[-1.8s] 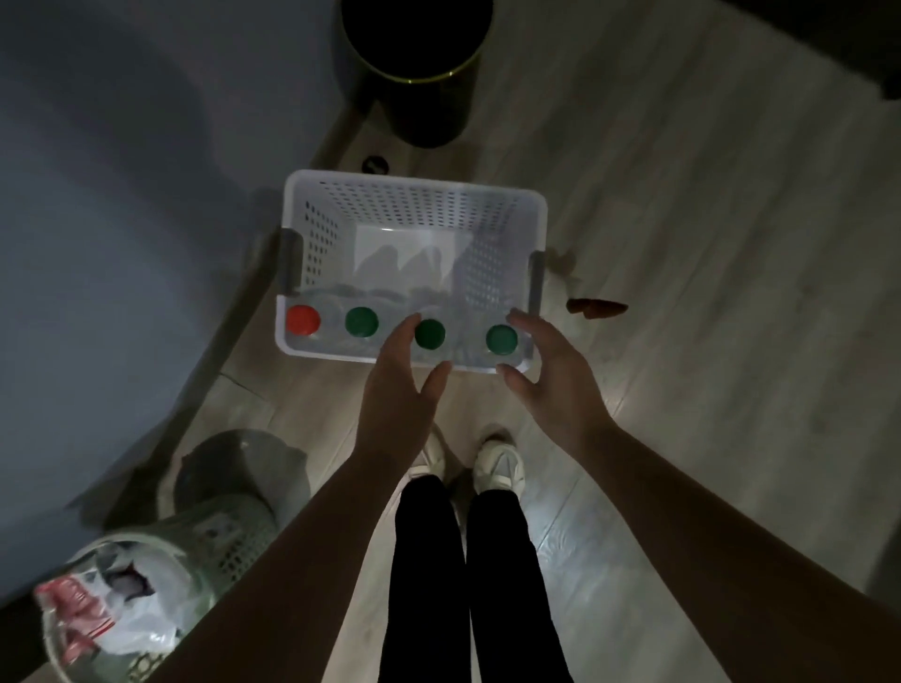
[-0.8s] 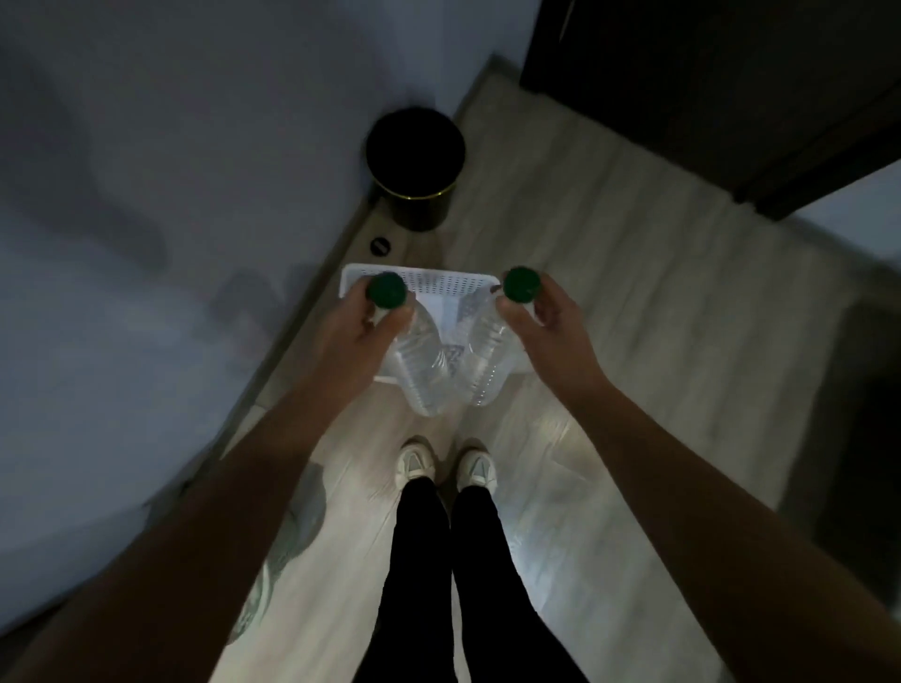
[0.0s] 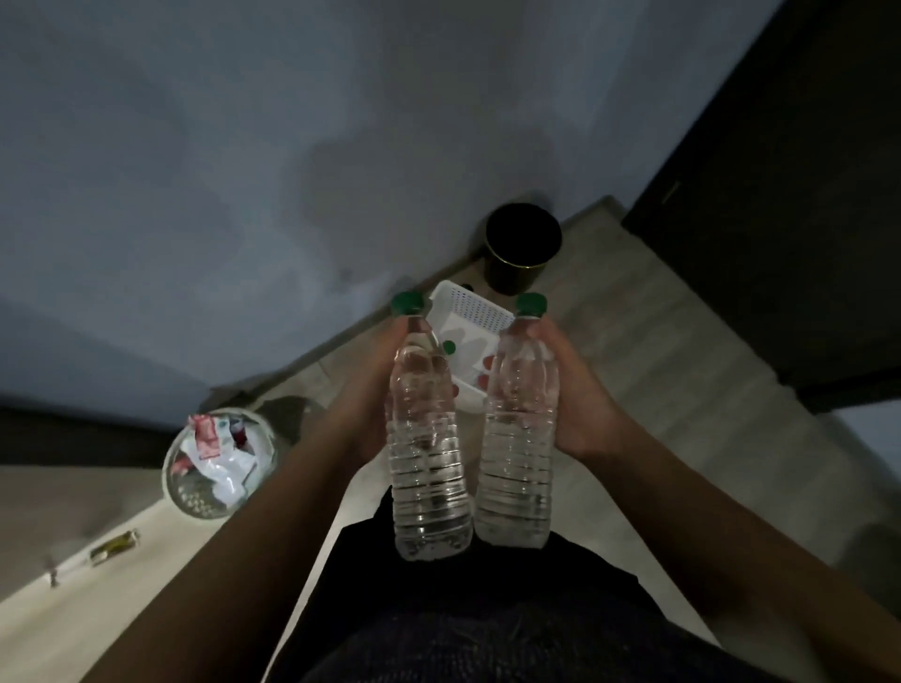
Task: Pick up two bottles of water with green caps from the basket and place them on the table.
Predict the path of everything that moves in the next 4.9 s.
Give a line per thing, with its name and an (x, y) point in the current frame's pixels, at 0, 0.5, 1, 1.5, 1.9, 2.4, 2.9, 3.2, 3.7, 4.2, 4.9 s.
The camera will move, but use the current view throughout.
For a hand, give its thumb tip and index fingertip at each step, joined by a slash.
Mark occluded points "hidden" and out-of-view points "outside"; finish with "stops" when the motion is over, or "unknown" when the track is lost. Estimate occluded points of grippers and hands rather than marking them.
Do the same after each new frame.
green-capped water bottle: (425, 437) (384, 536) outside outside outside hidden hidden hidden hidden hidden hidden
green-capped water bottle: (520, 427) (475, 484) (303, 575) outside outside outside outside hidden hidden hidden hidden
left hand: (414, 317)/(447, 345) (352, 467)/(402, 473) outside outside unknown
right hand: (526, 311)/(488, 339) (460, 398)/(428, 448) (242, 490)/(229, 568) outside outside unknown

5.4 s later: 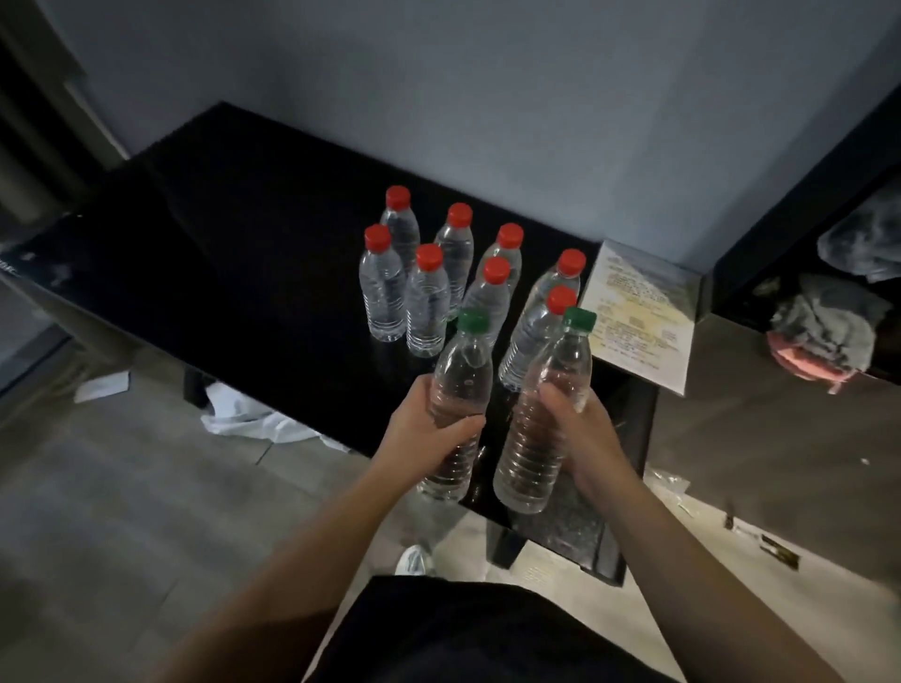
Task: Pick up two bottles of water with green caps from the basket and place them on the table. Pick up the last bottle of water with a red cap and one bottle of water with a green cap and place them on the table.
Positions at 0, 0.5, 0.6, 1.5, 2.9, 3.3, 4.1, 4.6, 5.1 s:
green-capped water bottle: (458, 408) (465, 371) (467, 366) (463, 363) hidden hidden hidden hidden hidden
green-capped water bottle: (546, 415) (525, 400) (525, 392) (526, 382) hidden hidden hidden hidden hidden
left hand: (482, 423)/(455, 387) (479, 404)/(459, 348) (483, 395)/(458, 340) (485, 502)/(476, 450) outside outside outside outside outside
right hand: (537, 388)/(537, 377) (502, 404)/(534, 377) (500, 393)/(535, 368) (562, 513)/(588, 489) outside outside outside outside outside

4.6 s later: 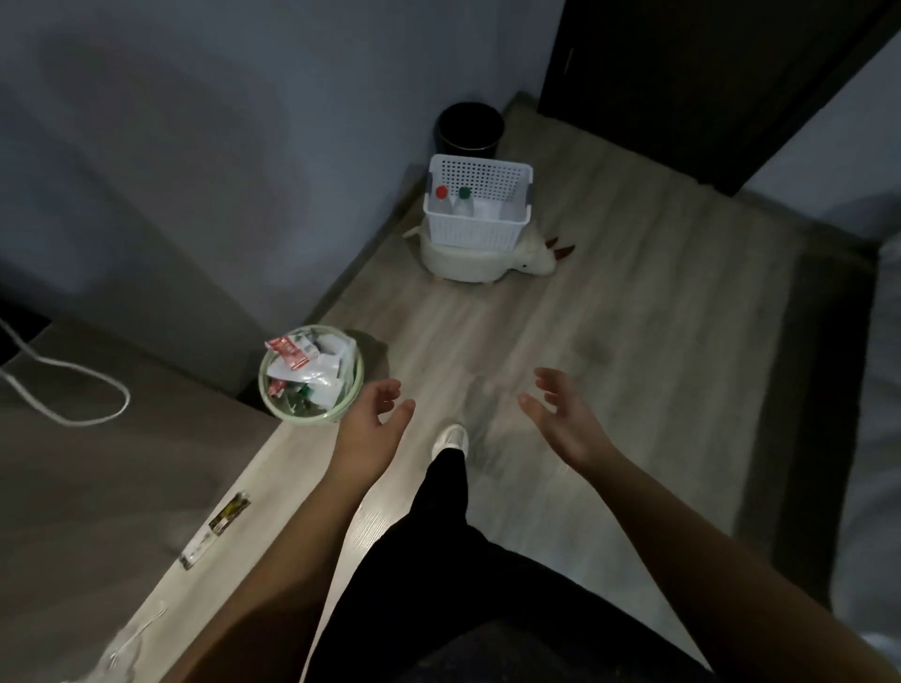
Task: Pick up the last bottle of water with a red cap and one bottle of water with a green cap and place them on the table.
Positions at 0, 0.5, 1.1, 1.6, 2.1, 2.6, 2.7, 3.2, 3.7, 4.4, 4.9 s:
red-capped water bottle: (442, 204) (442, 204) (442, 204) (442, 204) (453, 194) (456, 114) (457, 79) (476, 77) (505, 168) (519, 532) outside
green-capped water bottle: (463, 206) (463, 206) (463, 206) (463, 206) (470, 194) (492, 123) (501, 92) (525, 65) (524, 131) (505, 436) (347, 670)
left hand: (411, 402)/(403, 387) (426, 242)/(422, 234) (451, 153)/(443, 153) (445, 198)/(437, 190) (457, 188)/(453, 181) (457, 88)/(455, 96) (454, 44)/(452, 52) outside/(446, 10) (424, 95)/(447, 121) (379, 544)/(422, 509) outside
right hand: (520, 394)/(534, 368) (517, 255)/(530, 245) (498, 167)/(503, 161) (464, 204)/(465, 189) (466, 184)/(467, 183) (495, 92)/(493, 102) (506, 46)/(501, 67) outside/(491, 7) (449, 67)/(461, 98) (361, 424)/(420, 463) outside

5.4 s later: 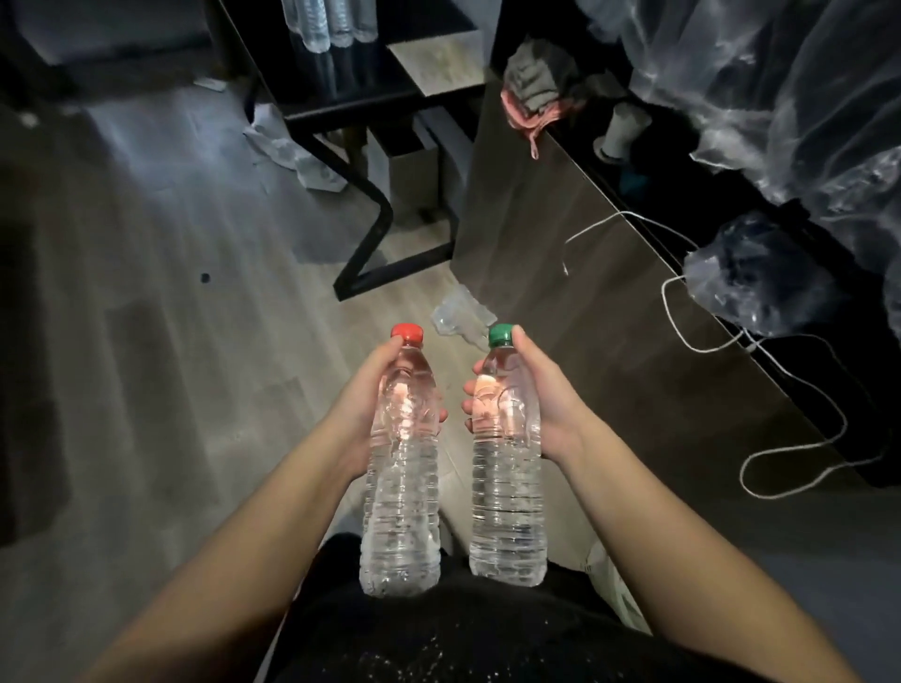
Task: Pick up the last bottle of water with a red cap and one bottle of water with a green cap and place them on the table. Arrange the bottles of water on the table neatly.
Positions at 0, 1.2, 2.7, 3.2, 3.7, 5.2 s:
red-capped water bottle: (403, 465) (147, 161) outside outside outside outside
green-capped water bottle: (507, 459) (218, 157) outside outside outside outside
left hand: (409, 343)/(435, 382) (146, 60)/(174, 97) outside outside outside outside
right hand: (502, 330)/(474, 375) (225, 58)/(198, 87) outside outside outside outside

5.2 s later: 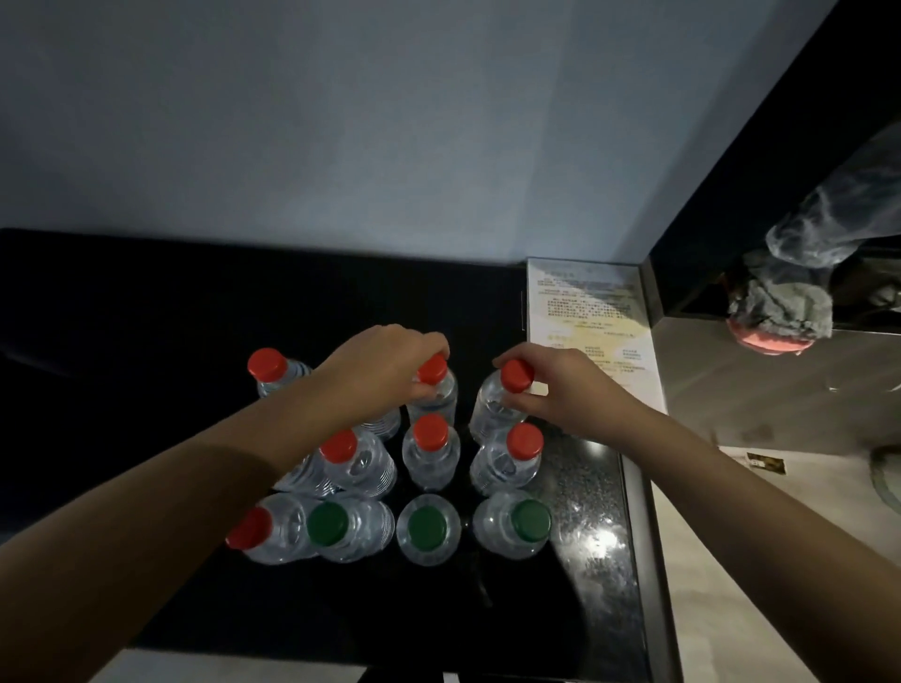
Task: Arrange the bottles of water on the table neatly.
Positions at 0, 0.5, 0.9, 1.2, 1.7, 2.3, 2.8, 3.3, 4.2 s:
red-capped water bottle: (432, 390) (440, 313) (459, 251) (467, 247) (466, 252) (481, 215) (485, 213) (484, 212) (477, 210)
red-capped water bottle: (500, 401) (507, 307) (513, 250) (510, 249) (513, 251) (522, 219) stops
left hand: (442, 388)/(446, 358) (453, 286)/(447, 268) (476, 224)/(465, 204) (487, 229)/(474, 210) (478, 289)/(468, 253) (496, 249)/(479, 218) (492, 255)/(478, 227) (489, 255)/(478, 226) (382, 291)/(379, 260)
right hand: (500, 399)/(495, 361) (510, 278)/(521, 262) (510, 215)/(525, 206) (504, 225)/(517, 211) (491, 287)/(508, 255) (497, 253)/(518, 227) (505, 253)/(516, 239) (509, 257)/(517, 244) (454, 316)/(466, 254)

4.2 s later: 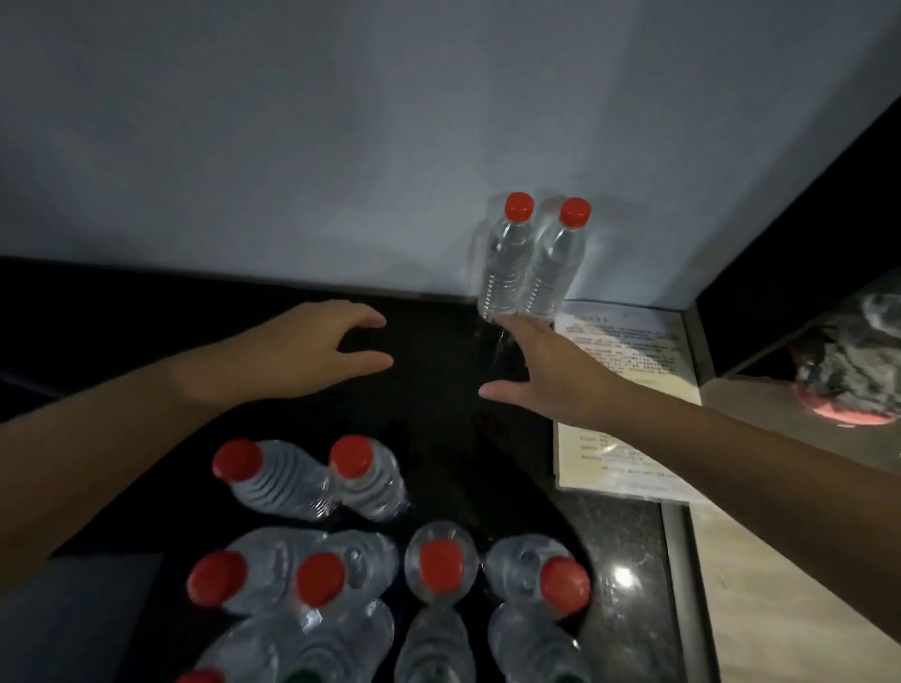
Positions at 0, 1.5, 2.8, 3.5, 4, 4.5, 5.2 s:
red-capped water bottle: (277, 479) (381, 372) (419, 336) (430, 256) (434, 259) (437, 261) (447, 246)
red-capped water bottle: (367, 477) (438, 372) (477, 342) (482, 268) (484, 267) (490, 265) (493, 253)
left hand: (390, 360)/(388, 316) (345, 352)/(345, 317) (411, 389)/(403, 351) (422, 322)/(409, 284) (427, 318)/(414, 279) (424, 317)/(418, 292) (430, 302)/(411, 272)
right hand: (476, 389)/(491, 311) (406, 352)/(407, 322) (433, 392)/(446, 360) (436, 319)/(459, 295) (439, 316)/(462, 296) (446, 309)/(471, 327) (454, 300)/(473, 323)

